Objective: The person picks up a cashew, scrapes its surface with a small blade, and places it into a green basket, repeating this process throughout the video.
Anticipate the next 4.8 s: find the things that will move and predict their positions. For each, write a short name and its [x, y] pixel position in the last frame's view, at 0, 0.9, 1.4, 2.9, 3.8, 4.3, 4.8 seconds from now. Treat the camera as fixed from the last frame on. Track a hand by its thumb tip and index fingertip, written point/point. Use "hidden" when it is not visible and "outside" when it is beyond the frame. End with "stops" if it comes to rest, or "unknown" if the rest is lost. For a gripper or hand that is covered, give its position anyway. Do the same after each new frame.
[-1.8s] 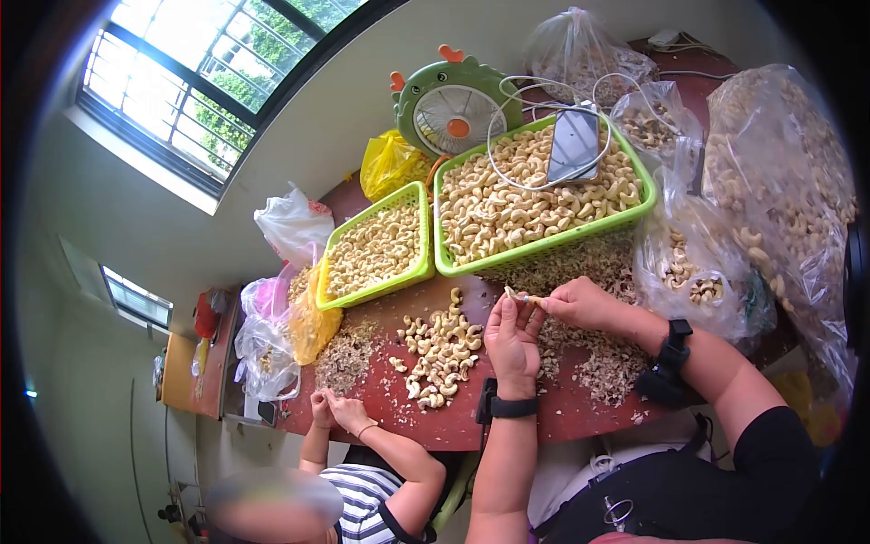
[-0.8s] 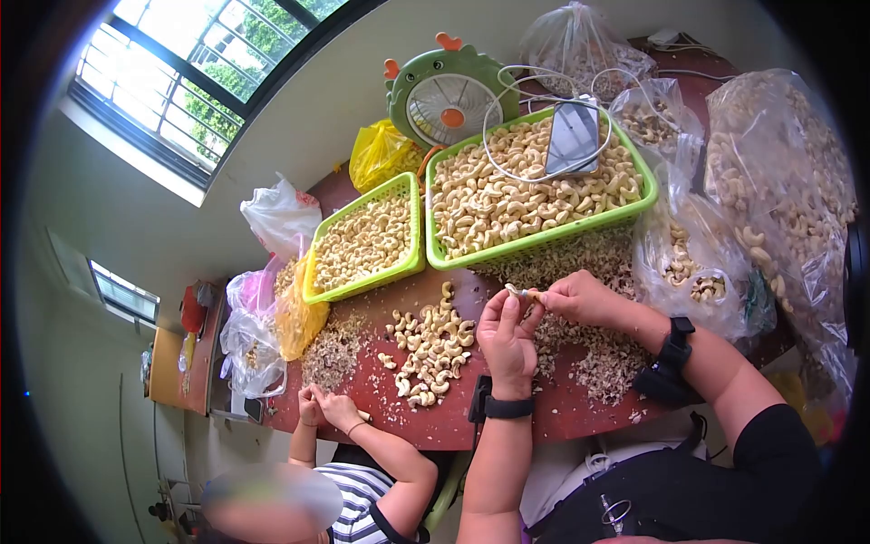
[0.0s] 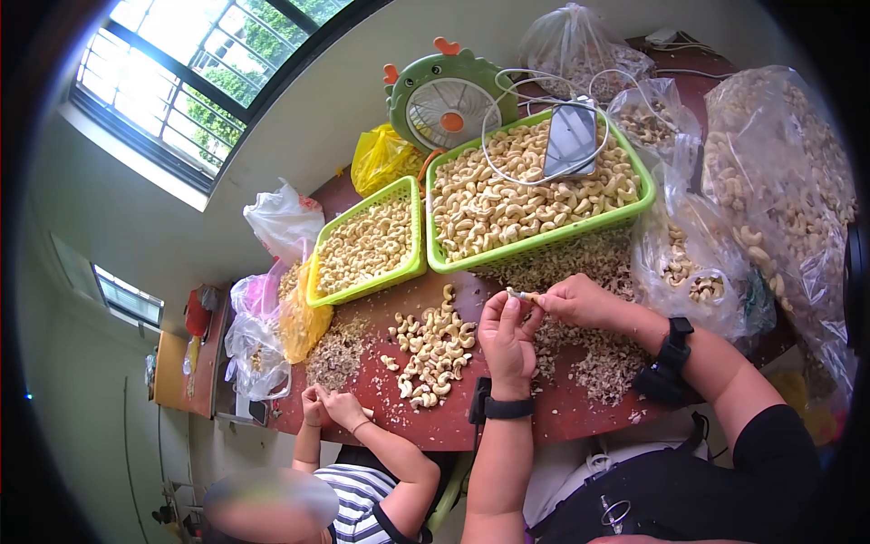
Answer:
cashew nut: [514, 292] [512, 293] [496, 294] hidden [441, 276] [458, 273] [461, 273]
left hand: [513, 302]/[509, 294] [504, 302]/[511, 295] [493, 305]/[494, 297] outside [440, 279]/[445, 275] [464, 279]/[457, 274] [467, 279]/[458, 273]
right hand: [539, 300]/[552, 320] [538, 300]/[552, 318] [539, 299]/[552, 317] [533, 311]/[549, 326] [542, 293]/[557, 308] stops

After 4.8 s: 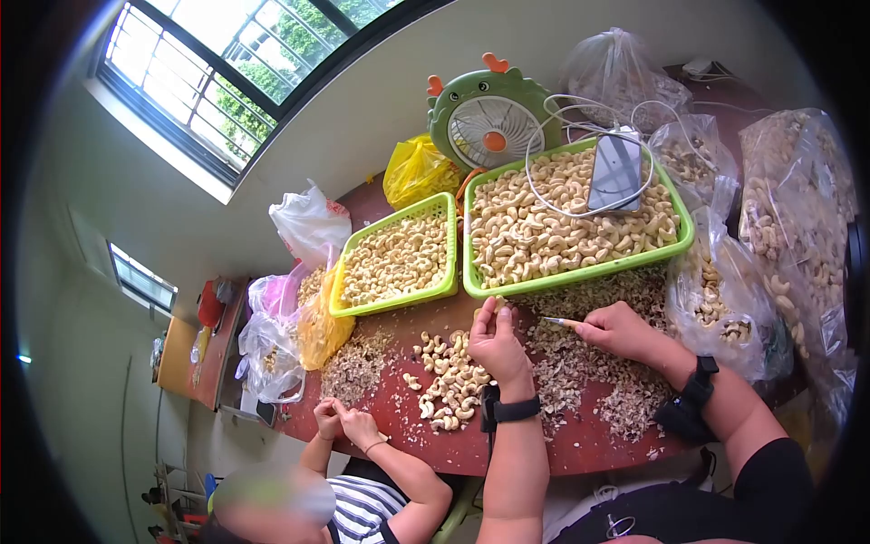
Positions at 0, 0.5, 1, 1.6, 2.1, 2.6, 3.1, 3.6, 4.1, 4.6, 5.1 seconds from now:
small knife with wooden handle: [563, 322] [561, 327] [561, 329] [560, 331] [560, 332] [559, 331] [559, 331] [564, 328] [558, 336] [558, 340] [563, 330]
cashew nut: [499, 301] [500, 304] [499, 303] [497, 303] [495, 307] [496, 306] [490, 307] [496, 307] [502, 307] [508, 307] [524, 311]
left hand: [504, 308]/[496, 300] [499, 311]/[489, 307] [498, 309]/[492, 305] [501, 309]/[492, 301] [504, 308]/[491, 297] [503, 309]/[490, 299] [495, 311]/[490, 302] [500, 311]/[494, 302] [510, 310]/[500, 299] [517, 310]/[503, 298] [528, 320]/[519, 305]
right hand: [579, 330]/[591, 339] [577, 336]/[589, 344] [572, 336]/[587, 347] [574, 336]/[590, 349] [574, 336]/[592, 351] [576, 336]/[591, 350] [575, 334]/[590, 351] [578, 330]/[591, 346] [573, 340]/[586, 354] [574, 347]/[585, 353] [579, 337]/[587, 341]

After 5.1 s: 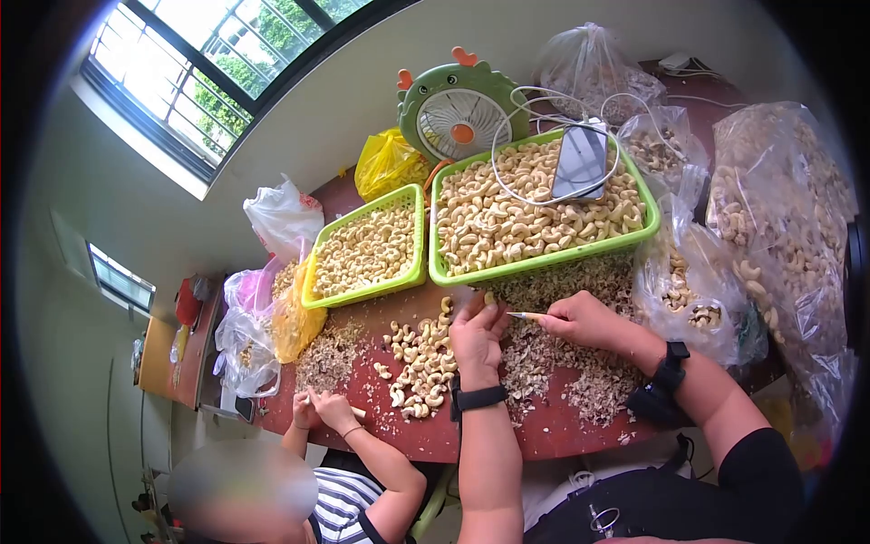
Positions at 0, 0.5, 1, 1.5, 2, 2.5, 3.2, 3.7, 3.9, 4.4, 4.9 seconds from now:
cashew nut: [489, 298] [508, 307] [509, 306] [468, 315] hidden hidden hidden hidden hidden hidden hidden
left hand: [492, 306]/[485, 293] [508, 319]/[505, 304] [508, 317]/[506, 301] [470, 326]/[461, 316] [411, 301]/[398, 296] [465, 307]/[461, 300] [506, 317]/[497, 302] [512, 325]/[504, 306] [516, 324]/[508, 313] [500, 318]/[486, 301] [503, 314]/[497, 303]

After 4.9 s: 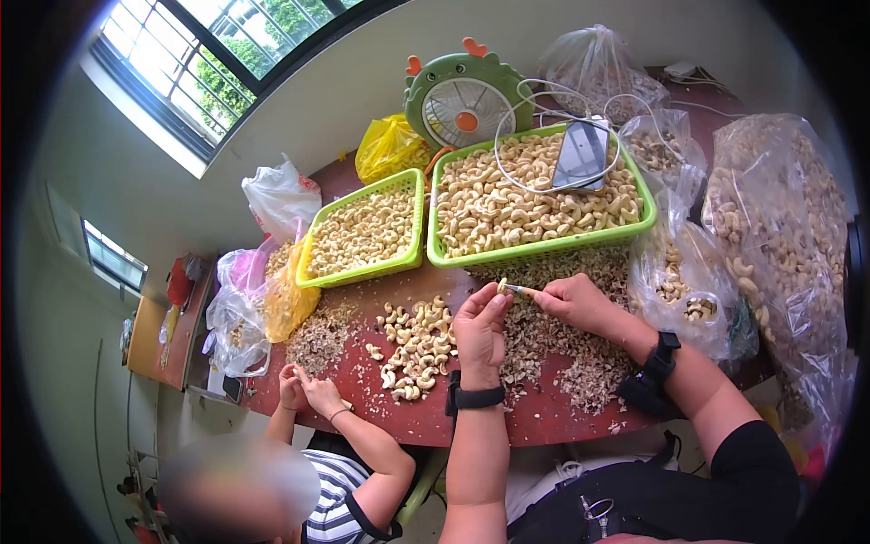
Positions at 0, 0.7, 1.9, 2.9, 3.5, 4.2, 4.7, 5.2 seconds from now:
left hand: [500, 297]/[494, 286] [488, 292]/[486, 282] [506, 293]/[504, 278] [507, 293]/[505, 281] [506, 294]/[508, 283] [512, 290]/[514, 280] [510, 292]/[505, 280] [489, 295]/[487, 287]

